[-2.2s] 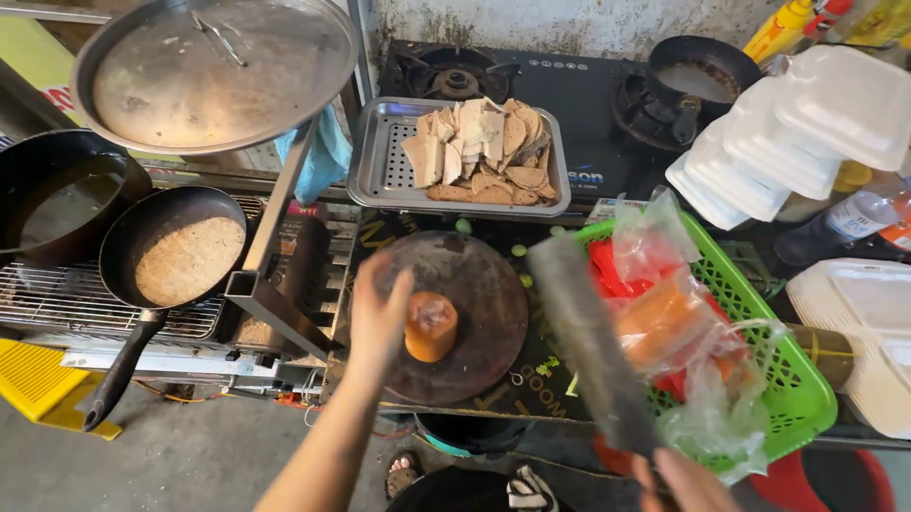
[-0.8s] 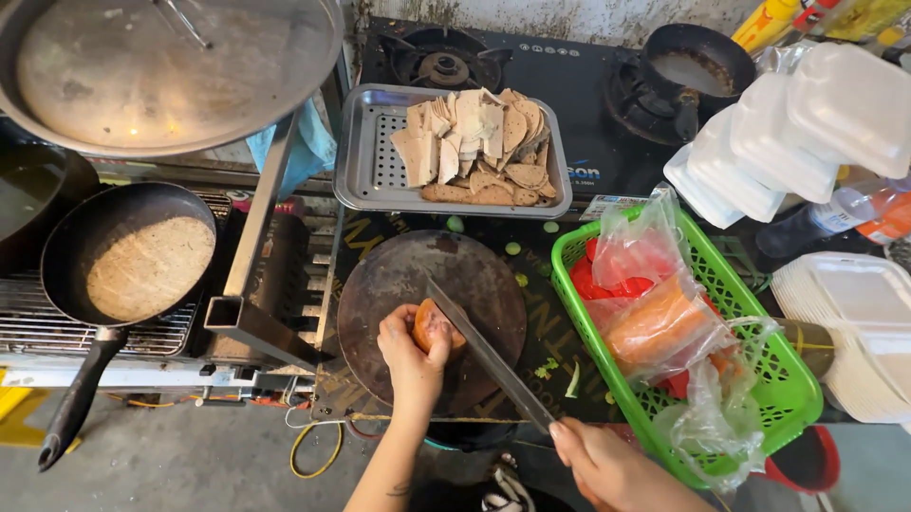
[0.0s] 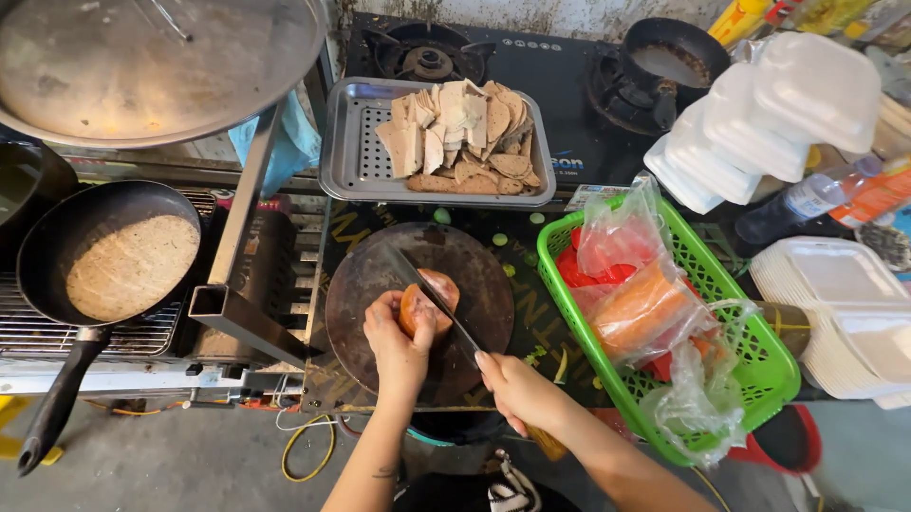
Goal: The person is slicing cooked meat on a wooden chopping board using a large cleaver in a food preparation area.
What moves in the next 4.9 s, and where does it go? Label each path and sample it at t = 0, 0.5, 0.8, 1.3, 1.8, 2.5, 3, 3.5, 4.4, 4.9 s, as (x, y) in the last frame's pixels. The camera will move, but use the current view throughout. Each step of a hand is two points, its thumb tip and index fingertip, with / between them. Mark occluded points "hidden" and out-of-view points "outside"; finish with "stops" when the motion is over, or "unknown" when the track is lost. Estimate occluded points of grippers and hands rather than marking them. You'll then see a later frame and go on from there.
large steel cleaver: (444, 309) (481, 328) (479, 341) (426, 292) (453, 327) (449, 322) (430, 302) (474, 281) (439, 338) (435, 320)
orange-skinned meat roll: (423, 309) (425, 313) (421, 314) (417, 309) (420, 314) (420, 308) (423, 310) (444, 303) (430, 321) (422, 323)
thick marbled meat slab: hidden hidden hidden hidden hidden (438, 295) (438, 295) (481, 258) stops
left hand: (426, 313)/(401, 300) (423, 312)/(401, 302) (424, 310)/(402, 303) (416, 305)/(401, 304) (421, 314)/(403, 305) (418, 310)/(404, 302) (419, 311)/(401, 305) (451, 324)/(427, 270) (431, 340)/(417, 315) (431, 338)/(416, 314)
right hand: (478, 355)/(487, 393) (547, 395)/(560, 437) (547, 409)/(563, 448) (481, 345)/(495, 383) (508, 384)/(523, 426) (493, 376)/(502, 418) (468, 350)/(480, 391) (521, 349)/(525, 365) (488, 395)/(507, 400) (480, 376)/(498, 388)

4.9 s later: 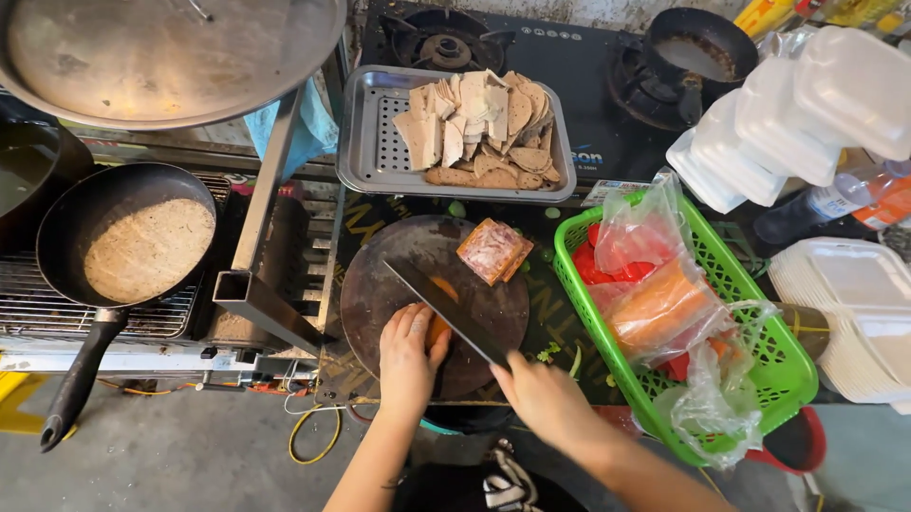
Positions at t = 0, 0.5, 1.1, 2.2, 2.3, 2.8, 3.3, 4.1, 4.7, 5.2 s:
large steel cleaver: (450, 313) (418, 297) (446, 321) (424, 311) (412, 298) (440, 299) (430, 314) (406, 298) (439, 297) (409, 299)
orange-skinned meat roll: (438, 316) (432, 331) (434, 329) (430, 336) (430, 333) (436, 321) (431, 335) (430, 336) (435, 323) (431, 335)
right hand: (494, 371)/(511, 383) (462, 353)/(487, 355) (505, 380)/(525, 396) (471, 368)/(494, 378) (460, 353)/(486, 355) (495, 354)/(514, 375) (478, 371)/(499, 377) (453, 350)/(479, 357) (501, 354)/(515, 379) (459, 351)/(482, 359)

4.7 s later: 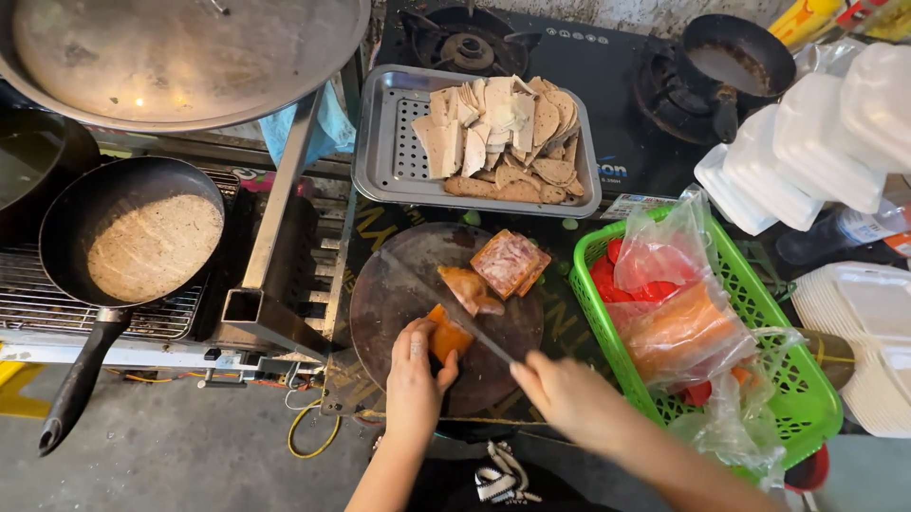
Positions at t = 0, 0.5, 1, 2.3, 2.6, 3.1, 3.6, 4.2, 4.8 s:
large steel cleaver: (453, 309) (420, 309) (452, 302) (458, 350) (451, 339) (445, 341) (429, 324) (429, 325) (453, 315)
right hand: (515, 372)/(529, 398) (471, 366)/(494, 374) (510, 359)/(529, 382) (519, 412)/(541, 417) (511, 402)/(523, 403) (517, 396)/(540, 407) (487, 378)/(509, 394) (486, 378)/(508, 387) (521, 378)/(534, 400)

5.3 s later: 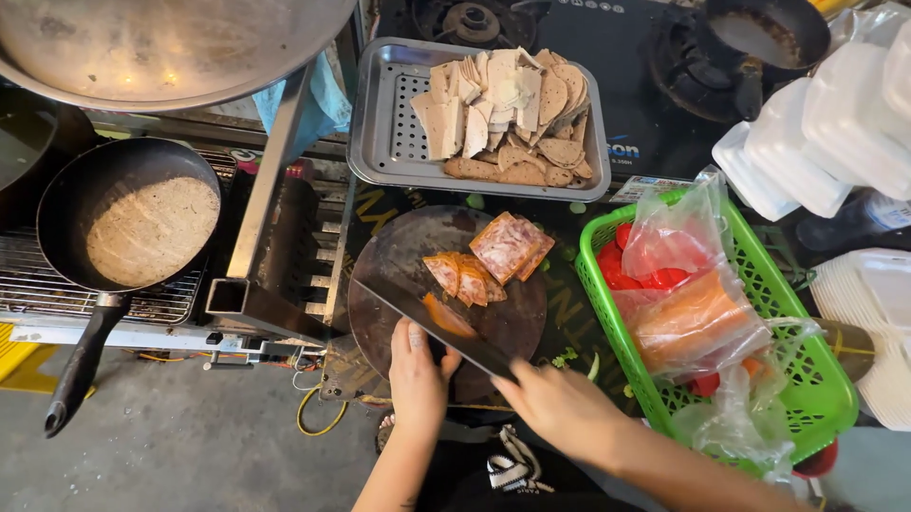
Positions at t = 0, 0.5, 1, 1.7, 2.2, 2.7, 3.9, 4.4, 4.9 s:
large steel cleaver: (438, 326) (440, 313) (478, 357) (519, 341) (551, 295) (519, 316) (469, 359) (437, 338) (381, 286)
orange-skinned meat roll: (438, 338) (438, 330) (436, 341) (445, 342) (452, 336) (435, 326) (420, 341) (421, 341) (420, 331)
left hand: (452, 342)/(424, 312) (449, 339)/(426, 320) (453, 349)/(416, 315) (468, 340)/(445, 314) (468, 279)/(455, 257) (448, 340)/(428, 305) (433, 346)/(406, 320) (434, 343)/(406, 320) (437, 340)/(410, 316)
right hand: (498, 384)/(520, 396) (495, 366)/(515, 380) (545, 421)/(570, 422) (577, 405)/(586, 419) (624, 396)/(629, 435) (586, 402)/(597, 428) (530, 429)/(556, 430) (509, 397)/(526, 410) (439, 338)/(460, 347)

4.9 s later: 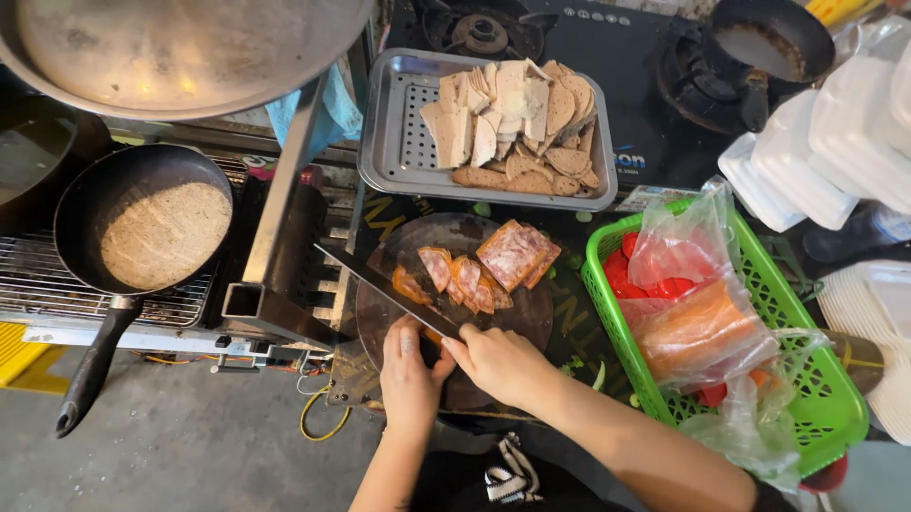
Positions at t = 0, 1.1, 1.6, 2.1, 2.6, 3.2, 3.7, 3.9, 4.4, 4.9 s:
large steel cleaver: (391, 292) (480, 369) (488, 371) (459, 339) (470, 351) (452, 374) (450, 342) (466, 374) (404, 324) (407, 312)
orange-skinned meat roll: (430, 337) (427, 349) (430, 347) (439, 339) (439, 339) (407, 360) (419, 347) (409, 354) (410, 352) (416, 344)
left hand: (446, 346)/(420, 322) (448, 354)/(413, 327) (441, 351)/(413, 330) (402, 316)/(385, 288) (420, 330)/(411, 312) (422, 362)/(398, 338) (429, 359)/(408, 336) (429, 355)/(403, 326) stops
right hand: (449, 344)/(469, 353) (553, 441)/(580, 441) (556, 438)/(579, 435) (516, 397)/(530, 419) (531, 419)/(550, 440) (506, 445)/(528, 449) (515, 413)/(533, 437) (533, 449)/(554, 453) (456, 383)/(481, 403) (460, 371)/(478, 385)

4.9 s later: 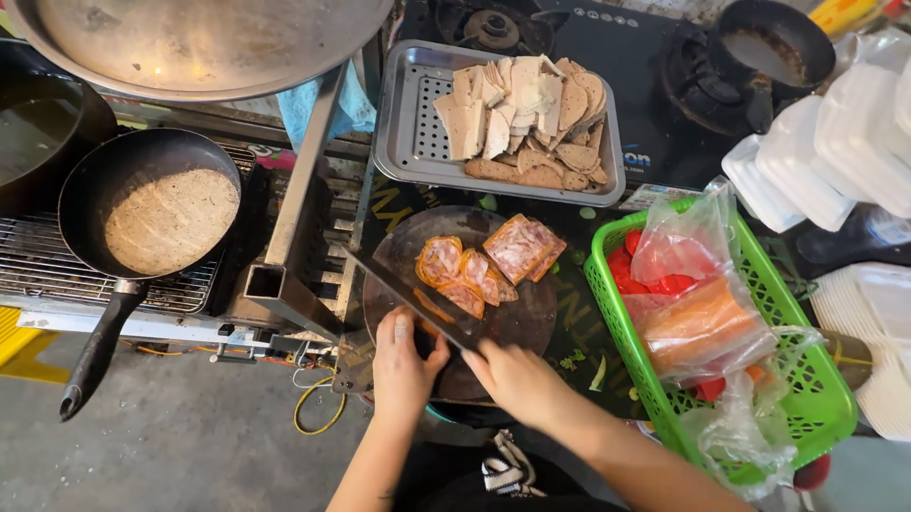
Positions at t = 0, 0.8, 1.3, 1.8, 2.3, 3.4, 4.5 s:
large steel cleaver: (416, 299) (447, 340) (400, 294) (419, 301) (471, 352) (426, 316) (462, 335)
left hand: (439, 336)/(417, 312) (431, 335)/(410, 317) (431, 329)/(411, 309) (432, 329)/(417, 316) (433, 332)/(414, 317) (428, 328)/(415, 317) (416, 329)/(417, 317)
right hand: (468, 357)/(484, 371) (517, 398)/(536, 411) (456, 345)/(475, 360) (473, 352)/(490, 385) (546, 410)/(567, 420) (487, 368)/(509, 388) (539, 391)/(554, 422)

